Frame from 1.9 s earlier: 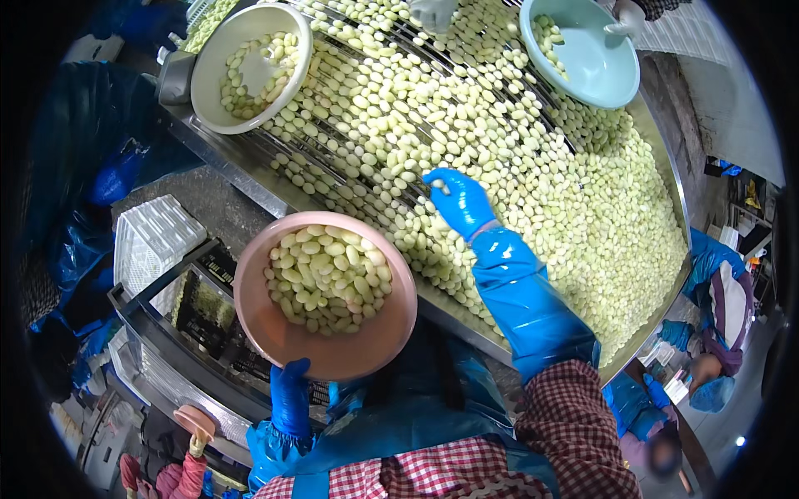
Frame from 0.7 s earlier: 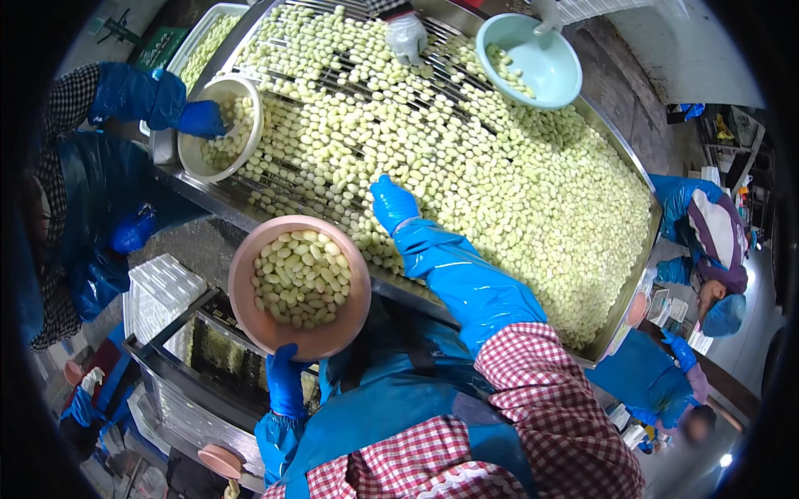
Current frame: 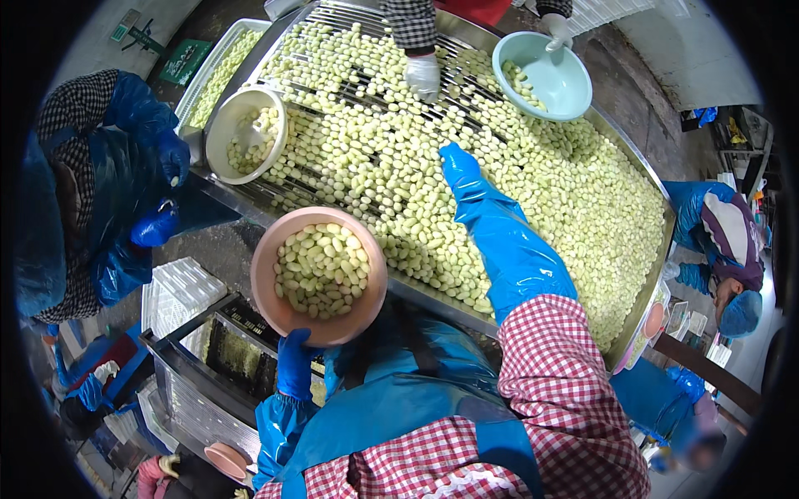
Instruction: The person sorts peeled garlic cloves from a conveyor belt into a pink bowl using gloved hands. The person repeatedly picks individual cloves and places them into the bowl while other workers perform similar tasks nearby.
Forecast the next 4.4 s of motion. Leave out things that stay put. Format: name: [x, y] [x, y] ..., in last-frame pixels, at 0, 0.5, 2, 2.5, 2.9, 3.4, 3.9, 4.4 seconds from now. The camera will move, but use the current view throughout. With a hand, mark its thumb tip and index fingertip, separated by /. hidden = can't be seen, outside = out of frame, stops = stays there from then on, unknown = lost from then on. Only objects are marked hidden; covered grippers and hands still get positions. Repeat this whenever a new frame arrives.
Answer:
pink plastic bowl: [318, 277] [327, 267] [334, 262] [334, 264] [334, 265] [335, 264] [332, 267] [329, 269]
left hand: [303, 331]/[310, 322] [314, 321]/[319, 313] [318, 317]/[322, 305] [319, 318]/[325, 311] stops
right hand: [443, 157]/[440, 149] [407, 226]/[400, 199] [460, 177]/[463, 166] [438, 170]/[431, 161] [445, 176]/[441, 168] [473, 189]/[469, 178] [455, 192]/[445, 184] [456, 215]/[449, 210]

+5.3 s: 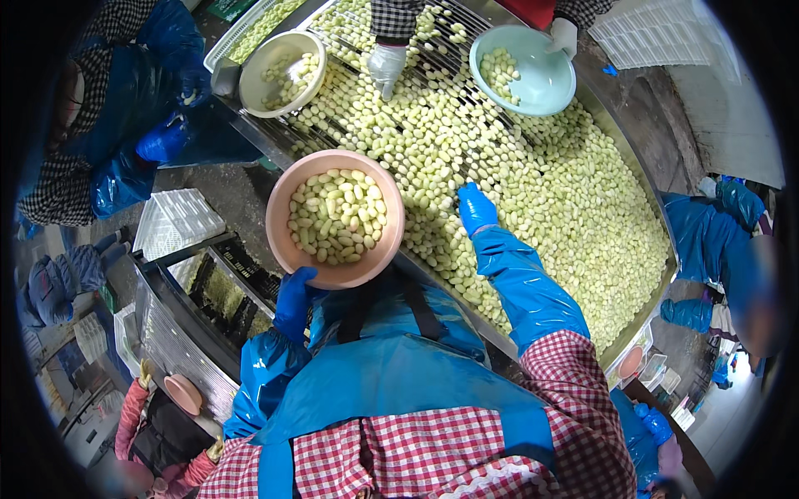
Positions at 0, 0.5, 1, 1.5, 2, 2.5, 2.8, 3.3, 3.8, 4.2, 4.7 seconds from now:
pink plastic bowl: [335, 220] [334, 221] [337, 221] [338, 220] [337, 222] [337, 224] [340, 227] [345, 224] [365, 206] [322, 58] [269, 61]
left hand: [309, 270]/[316, 264] [309, 271]/[318, 263] [312, 272]/[317, 264] [312, 270]/[318, 263] [312, 274]/[318, 268] [311, 276]/[319, 272] [314, 278]/[321, 272] [317, 274]/[323, 272] [330, 254]/[336, 256] [317, 255]/[296, 220] [285, 281]/[280, 266]
right hand: [463, 200]/[459, 191] [465, 201]/[463, 193] [474, 207]/[473, 203] [467, 204]/[468, 196] [422, 160]/[421, 156] [412, 157]/[403, 150] [379, 141]/[374, 136] [400, 137]/[402, 134] [408, 233]/[400, 228] [361, 86]/[366, 80] [320, 53]/[304, 14]

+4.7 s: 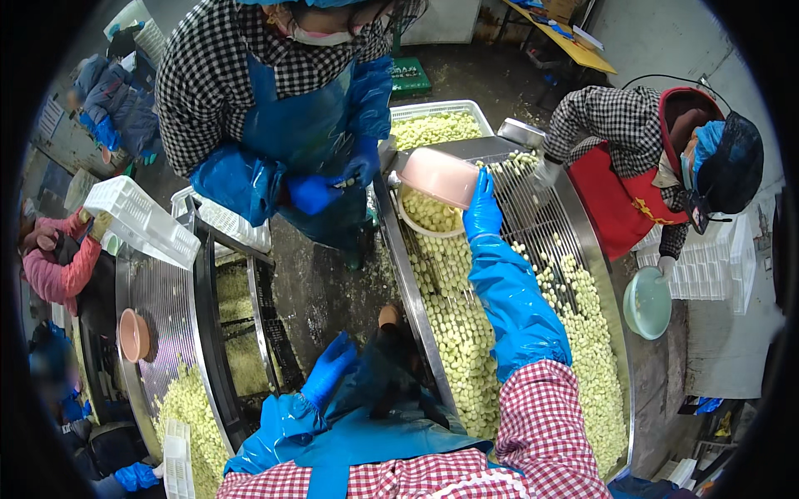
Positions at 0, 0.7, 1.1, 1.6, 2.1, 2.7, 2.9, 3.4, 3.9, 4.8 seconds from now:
pink plastic bowl: [439, 180] [377, 306] [341, 302] [335, 327] [338, 311] [396, 347] [378, 341] [389, 329] [386, 327] [393, 323]
yellowish peeled garlic clove: hidden hidden hidden hidden hidden hidden hidden [477, 329] [469, 311] [469, 311]
left hand: [354, 352]/[346, 335] [344, 335]/[351, 325] [313, 333]/[320, 328] [302, 351]/[307, 343] [302, 345]/[306, 337] [363, 379]/[362, 366] [346, 374]/[348, 368] [357, 360]/[352, 350] [354, 354]/[350, 345] [361, 352]/[357, 342]
right hand: [475, 203]/[487, 168] [449, 375]/[458, 354] [464, 442]/[464, 433] [459, 399]/[459, 401] [480, 367]/[485, 358] [486, 361]/[486, 352] [481, 321]/[480, 311] [473, 338]/[473, 326] [476, 284]/[475, 280] [526, 301]/[528, 297]

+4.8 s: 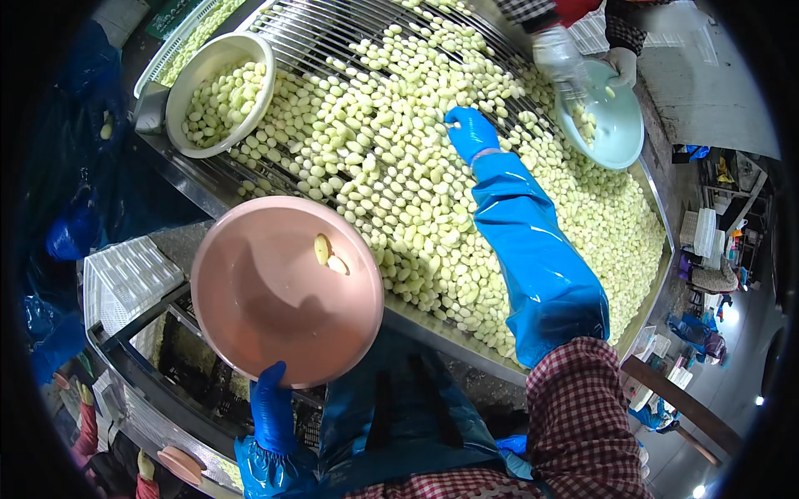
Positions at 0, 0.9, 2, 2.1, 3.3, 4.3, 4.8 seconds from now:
pink plastic bowl: [287, 291] [288, 291] [279, 305] [279, 305] [284, 307] [296, 315] [298, 319]
left hand: [275, 367]/[271, 347] [280, 368]/[274, 344] [273, 381]/[267, 359] [273, 381]/[267, 359] [283, 383]/[275, 362] [289, 388]/[285, 368] [295, 394]/[289, 372]
right hand: [448, 125]/[447, 118] [397, 226]/[389, 191] [440, 217]/[438, 207] [446, 215]/[444, 205] [430, 242]/[422, 232] [429, 215]/[444, 177] [353, 194]/[334, 179]

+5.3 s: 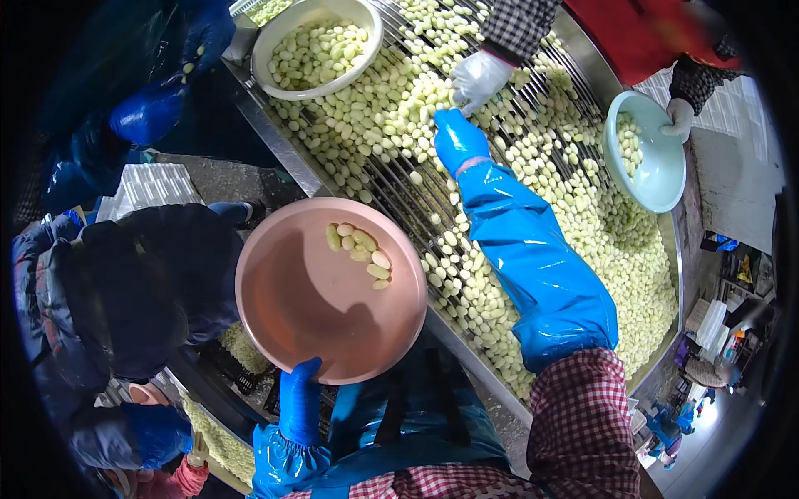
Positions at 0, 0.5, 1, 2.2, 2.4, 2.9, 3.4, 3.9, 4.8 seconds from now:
pink plastic bowl: [331, 291] [342, 286] [350, 270] [328, 294] [330, 286] [330, 279] [331, 284] [335, 285] [337, 281]
left hand: [314, 363]/[311, 340] [327, 358]/[326, 337] [337, 343]/[339, 324] [326, 369]/[317, 346] [325, 361]/[317, 338] [322, 357]/[315, 335] [323, 362]/[314, 339] [325, 361]/[315, 338] [328, 357]/[320, 334]
right hand: [443, 127]/[444, 122] [411, 111]/[411, 102] [453, 126]/[454, 126] [465, 252]/[479, 217] [505, 274]/[524, 245] [524, 231]/[527, 212] [488, 214]/[483, 207] [497, 225]/[492, 219] [490, 263]/[485, 256]

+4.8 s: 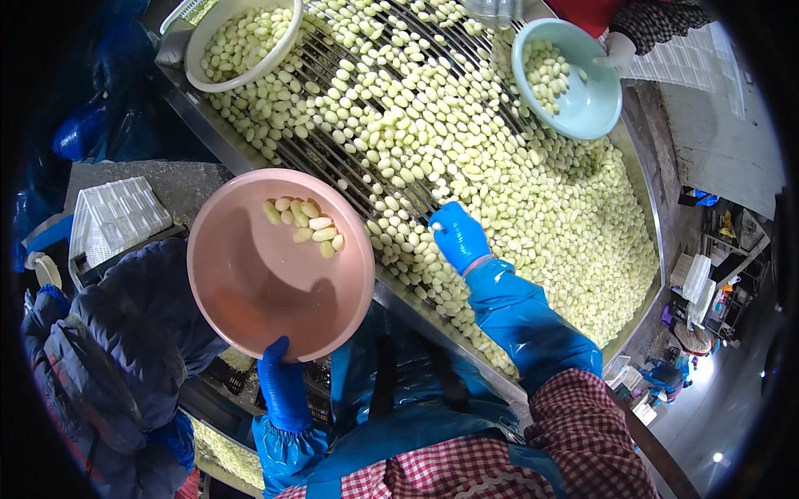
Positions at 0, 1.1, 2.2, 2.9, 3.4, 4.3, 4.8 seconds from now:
right hand: [440, 228]/[434, 221] [414, 205]/[404, 186] [400, 256]/[387, 214] [448, 187]/[446, 168] [462, 188]/[458, 164] [448, 198]/[445, 190] [432, 209]/[426, 196]

